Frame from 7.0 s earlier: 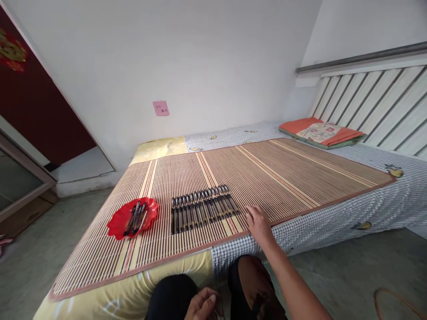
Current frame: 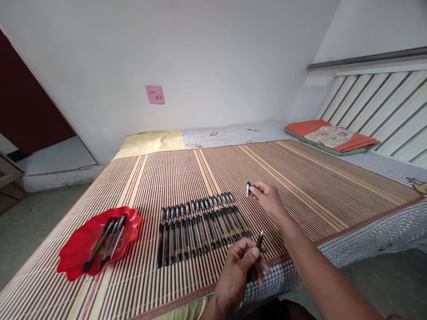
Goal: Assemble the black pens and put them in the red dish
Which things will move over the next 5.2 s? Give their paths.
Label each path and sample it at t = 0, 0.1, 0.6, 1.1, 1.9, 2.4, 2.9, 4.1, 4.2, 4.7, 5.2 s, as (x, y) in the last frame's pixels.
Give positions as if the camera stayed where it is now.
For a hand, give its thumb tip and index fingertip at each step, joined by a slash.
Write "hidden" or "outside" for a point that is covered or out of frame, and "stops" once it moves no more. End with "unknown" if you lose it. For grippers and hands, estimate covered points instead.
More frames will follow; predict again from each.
black pen with clear barrel: (256, 253) (257, 252) (256, 252) (256, 253) (251, 249) (233, 237) (236, 240) (240, 238) (240, 238) (242, 240) (246, 246)
clear and black pen cap: (248, 189) (239, 190) (235, 195) stops
left hand: (259, 245)/(258, 256) (258, 245)/(260, 258) (257, 244)/(262, 256) (258, 246)/(263, 256) (253, 241)/(260, 251) (240, 231)/(233, 234) (244, 233)/(237, 240) (247, 234)/(238, 240) (247, 235)/(237, 240) (244, 232)/(243, 248) (255, 241)/(248, 254)
right hand: (249, 187)/(248, 189) (241, 187)/(239, 188) (237, 192)/(235, 194) (237, 193)/(234, 193) (235, 192)/(233, 192) (243, 211)/(237, 214) (239, 216)/(236, 220) (244, 221)/(237, 224) (243, 222)/(238, 224) (244, 220)/(241, 217) (297, 197)/(298, 199)

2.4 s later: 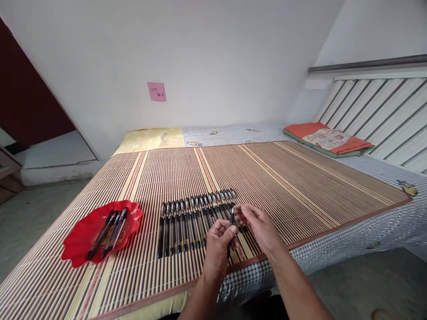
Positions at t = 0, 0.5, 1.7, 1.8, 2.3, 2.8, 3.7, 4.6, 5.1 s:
black pen with clear barrel: (231, 229) (233, 232) (237, 231) (237, 231) (238, 233) (243, 238) (238, 235) (240, 230) (241, 229)
pen ink refill with tip: hidden hidden hidden hidden hidden (280, 205) (246, 218) (244, 218) hidden
left hand: (237, 224)/(230, 227) (241, 226)/(235, 232) (244, 227)/(235, 233) (243, 228)/(234, 233) (241, 225)/(240, 241) (251, 233)/(244, 246) (244, 230)/(239, 237) (245, 231)/(238, 233) (244, 228)/(241, 239)
right hand: (241, 205)/(235, 209) (237, 210)/(234, 215) (241, 215)/(235, 218) (240, 216)/(235, 218) (242, 214)/(238, 212) (292, 193)/(292, 196) (250, 208)/(248, 208) (249, 207)/(242, 206) (238, 211)/(236, 211)

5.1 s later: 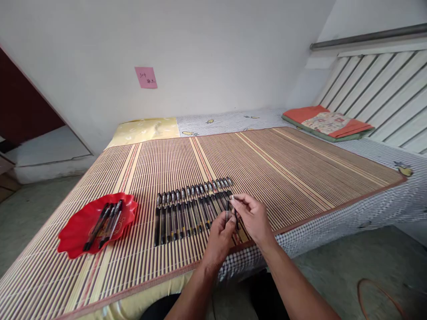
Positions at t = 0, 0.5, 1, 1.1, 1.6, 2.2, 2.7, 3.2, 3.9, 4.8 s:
black pen with clear barrel: (235, 216) (260, 207) (246, 202) (245, 201) (243, 201) (245, 201) (241, 202) (242, 202) (242, 202) (246, 200)
left hand: (237, 215)/(235, 226) (255, 230)/(250, 242) (264, 250)/(257, 257) stops
right hand: (232, 199)/(230, 199) (250, 186)/(251, 186) (236, 188)/(235, 188) (238, 188)/(236, 187) (246, 200)/(243, 197) (248, 200)/(245, 198) (243, 201)/(238, 199) (242, 200)/(238, 199) (243, 200)/(245, 204) (242, 203)/(248, 208)

